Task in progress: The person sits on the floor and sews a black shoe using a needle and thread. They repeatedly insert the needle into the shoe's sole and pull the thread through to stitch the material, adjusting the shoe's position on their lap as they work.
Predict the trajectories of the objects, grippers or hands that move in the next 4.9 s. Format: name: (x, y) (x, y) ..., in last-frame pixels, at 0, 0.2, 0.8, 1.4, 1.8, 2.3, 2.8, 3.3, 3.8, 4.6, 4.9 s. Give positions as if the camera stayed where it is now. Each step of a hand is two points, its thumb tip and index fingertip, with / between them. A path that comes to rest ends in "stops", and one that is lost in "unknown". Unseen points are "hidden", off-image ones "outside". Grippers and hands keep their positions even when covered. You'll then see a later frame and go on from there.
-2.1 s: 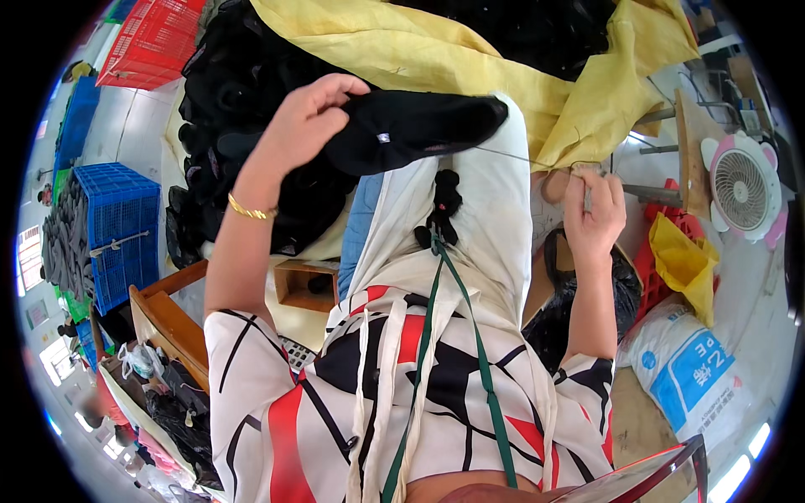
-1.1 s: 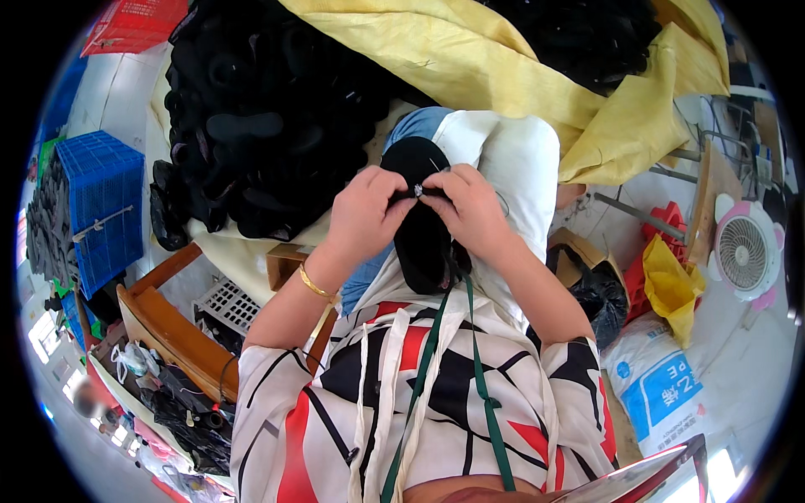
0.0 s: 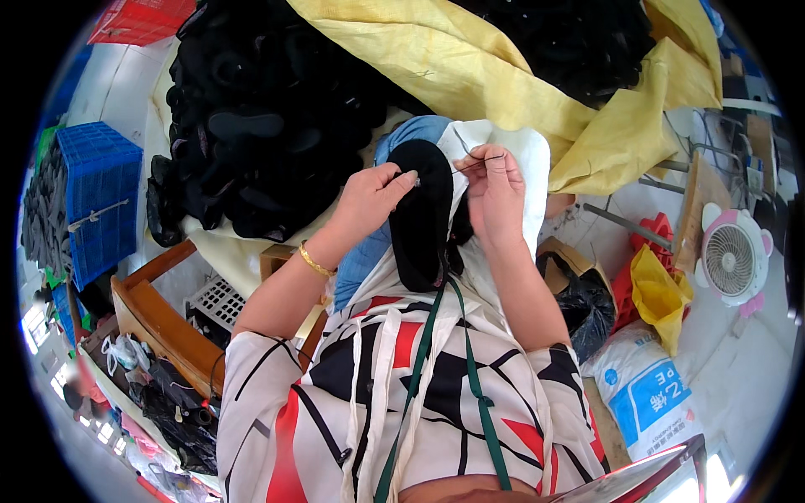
needle with black thread: (463, 147) (456, 181) (484, 191) (510, 235) (428, 187) (421, 190) (417, 190) (419, 190) (419, 188) (432, 160) (537, 182)
left hand: (412, 177)/(398, 195) (413, 178)/(397, 194) (408, 182)/(396, 180) (437, 194)/(412, 178) (415, 178)/(395, 179) (410, 175)/(398, 186) (409, 175)/(405, 185) (409, 173)/(403, 183) (412, 172)/(408, 178) (422, 180)/(414, 189) (416, 176)/(407, 187)
right hand: (495, 145)/(476, 167) (493, 162)/(486, 189) (522, 193)/(505, 201) (518, 237)/(519, 225) (433, 200)/(430, 201) (434, 204)/(431, 199) (422, 202)/(428, 198) (429, 200)/(432, 195) (427, 198)/(433, 194) (441, 138)/(436, 149) (562, 160)/(553, 170)

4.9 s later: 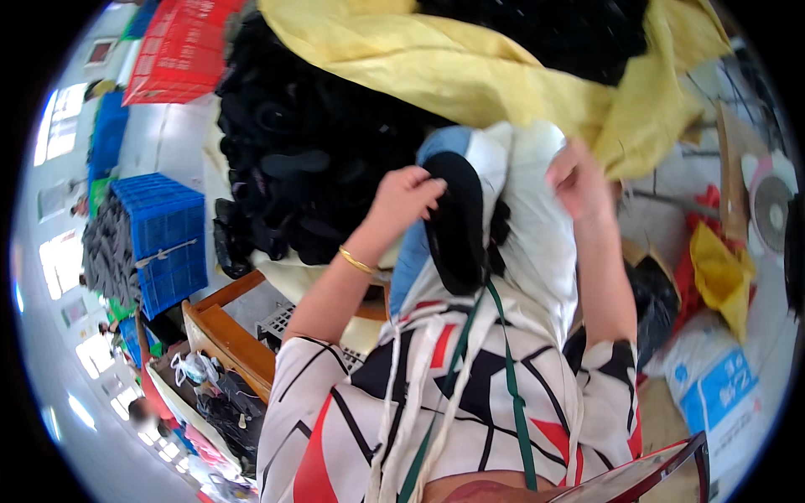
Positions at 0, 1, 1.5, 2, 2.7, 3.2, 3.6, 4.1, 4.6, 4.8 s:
black cloth shoe: (454, 223) (458, 229) (446, 235) (469, 255) (461, 265) (459, 263) (454, 263) (464, 256) stops
needle with black thread: (557, 170) (460, 147) (479, 196) (530, 206) (498, 223) (486, 222) (470, 220) (622, 211) (626, 219) (647, 230)
left hand: (441, 183)/(435, 194) (444, 204)/(441, 175) (448, 199)/(465, 180) (482, 216)/(484, 207) (488, 237)/(481, 240) (476, 227)/(470, 225) (474, 224)/(472, 224) (468, 230)/(467, 234) (480, 225)/(462, 222) (485, 222)/(478, 204)
right hand: (576, 142)/(570, 154) (480, 127)/(463, 152) (500, 179)/(485, 205) (531, 218)/(531, 213) (509, 229)/(510, 223) (498, 231)/(499, 229) (481, 227)/(482, 221) (642, 216)/(637, 224) (649, 217)/(645, 228) (670, 228)/(668, 238)

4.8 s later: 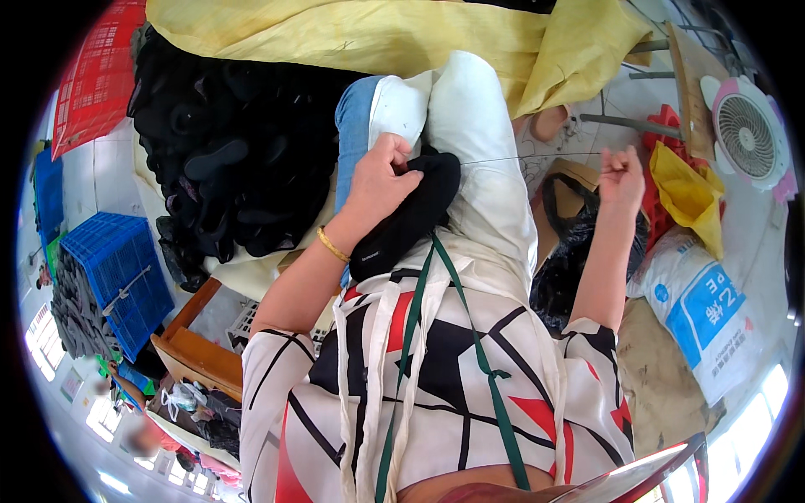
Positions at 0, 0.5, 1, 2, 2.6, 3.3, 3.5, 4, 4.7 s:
needle with black thread: (604, 152) (465, 164) (429, 171) (409, 175) (570, 131) (626, 83) (689, 78) (434, 167) (449, 217)
left hand: (418, 172)/(406, 155) (407, 158)/(399, 148) (416, 182)/(413, 189) (415, 180)/(414, 185) (414, 183)/(411, 182) (425, 178)/(418, 180) (425, 181)/(420, 182) (423, 175)/(419, 173) (416, 163)/(410, 163)
right hand: (629, 148)/(628, 159) (477, 168)/(476, 159) (443, 181)/(440, 174) (420, 178)/(419, 172) (590, 131)/(586, 139) (627, 88)/(617, 90) (714, 91)/(711, 90) (455, 182)/(450, 180) (445, 246)/(451, 236)

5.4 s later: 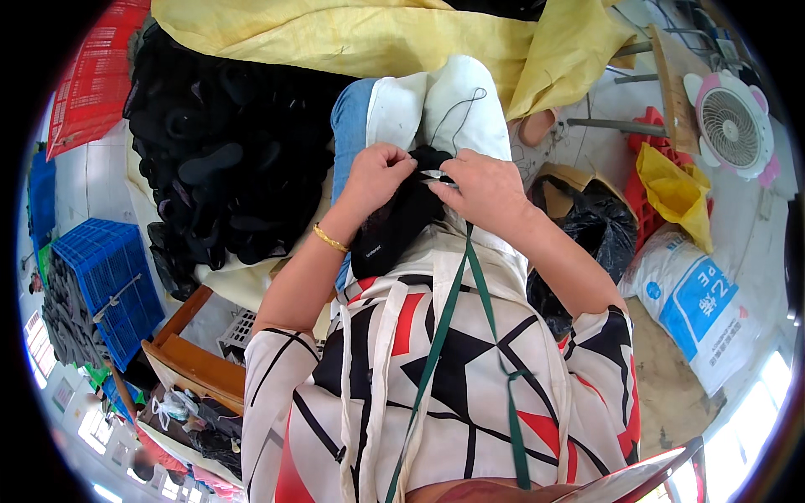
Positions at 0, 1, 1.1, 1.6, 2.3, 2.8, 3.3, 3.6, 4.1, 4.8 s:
black cloth shoe: (399, 216) (398, 217) (398, 217) (397, 218) (401, 211) (408, 215) (407, 168) (392, 183) hidden hidden
needle with black thread: (454, 152) (451, 148) (451, 148) (452, 149) (449, 173) (463, 174) (461, 149) (440, 167) (451, 42) (484, 133)
small thread snips: (441, 177) (434, 175) (434, 175) (433, 174) (444, 217) (429, 227) stops
left hand: (412, 163)/(405, 164) (411, 163)/(405, 165) (411, 163)/(404, 165) (411, 164)/(405, 165) (409, 156)/(407, 161) (422, 208)/(407, 205) (406, 197)/(402, 189) (406, 192)/(391, 202) (375, 178)/(371, 168) (409, 149)/(411, 141)
right hand: (437, 187)/(455, 183) (434, 180)/(449, 180) (434, 180)/(449, 180) (430, 179)/(447, 179) (431, 215)/(437, 188) (475, 174)/(475, 167) (457, 156)/(457, 169) (435, 182)/(443, 190) (469, 33)/(452, 44) (491, 145)/(483, 140)

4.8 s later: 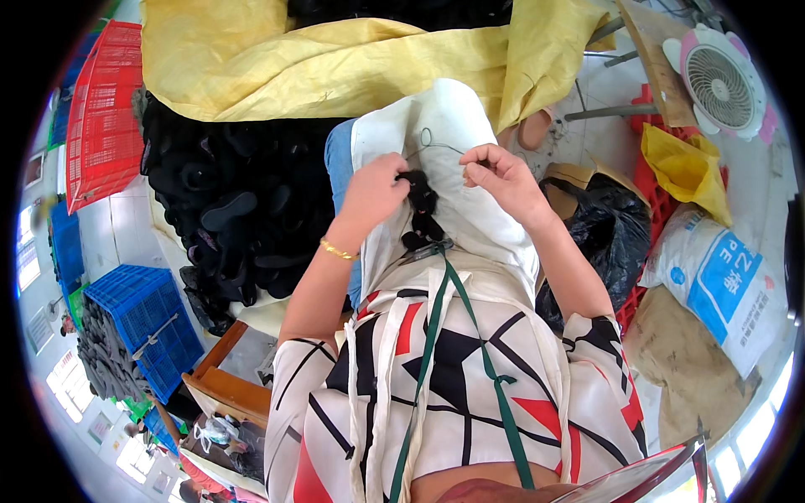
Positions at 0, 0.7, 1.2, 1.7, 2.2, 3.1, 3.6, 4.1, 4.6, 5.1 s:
needle with black thread: (462, 156) (404, 196) (403, 215) (398, 223) (398, 235) (398, 219) (380, 255) (596, 99) (401, 186) (425, 172)
small black bow with rhinestone: (410, 181) (393, 204) (387, 224) (386, 229) (389, 240) (395, 233) (389, 237) (365, 214) (376, 206) (422, 191)
left hand: (399, 181)/(400, 173) (389, 213)/(392, 195) (383, 233)/(383, 216) (387, 238)/(385, 221) (393, 247)/(392, 232) (403, 246)/(400, 235) (402, 240)/(400, 228) (367, 217)/(364, 211) (349, 201)/(350, 196) (245, 228)/(245, 240)
right hand: (470, 166)/(462, 163) (410, 201)/(407, 195) (421, 218)/(412, 216) (420, 228)/(407, 224) (415, 235)/(405, 232) (409, 230)/(402, 215) (391, 258)/(390, 255) (633, 91)/(632, 106) (404, 195)/(404, 189) (425, 179)/(427, 177)

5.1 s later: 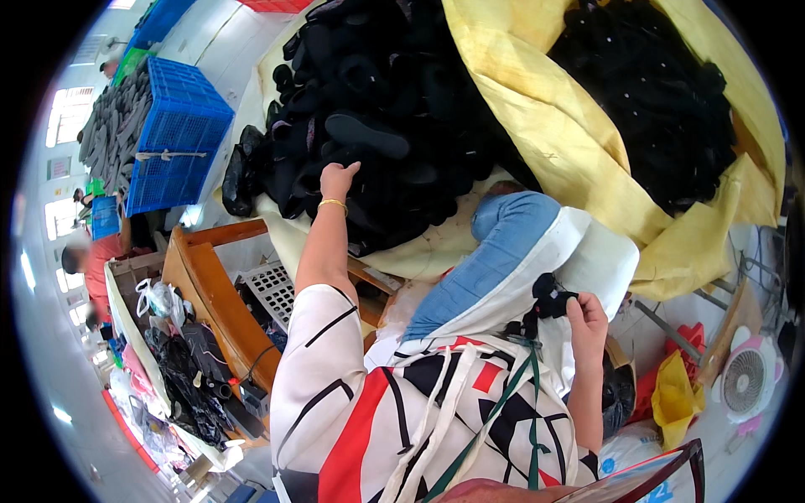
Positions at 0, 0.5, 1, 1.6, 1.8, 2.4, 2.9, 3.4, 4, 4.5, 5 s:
needle with black thread: (574, 297) (559, 293) (541, 302) (531, 297) (530, 296) (530, 296) (528, 283) (568, 292) (643, 338) (651, 344) (549, 326)
small black bow with rhinestone: (556, 303) (543, 301) hidden hidden hidden hidden hidden hidden (560, 303) (533, 307) (542, 316)
black cloth shoe: (358, 182) (488, 260) (518, 284) (516, 284) (516, 284) (517, 285) (513, 284) (507, 275) (565, 312) (557, 305) (561, 301)
left hand: (359, 163)/(346, 171) (485, 255)/(470, 262) (528, 287)/(532, 276) (525, 286)/(530, 277) (526, 286)/(530, 277) (526, 289)/(530, 283) (528, 293)/(535, 287) (532, 306)/(525, 298) (565, 316)/(563, 301) (544, 314)/(535, 308) (544, 307)/(543, 315)
right hand: (571, 301)/(570, 300) (553, 302)/(551, 296) (533, 319)/(536, 310) (534, 309)/(533, 304) (535, 310)/(533, 304) (533, 308)/(533, 302) (534, 297)/(536, 291) (573, 294)/(567, 295) (653, 345)/(649, 348) (656, 349)/(657, 346) (553, 337)/(549, 330)

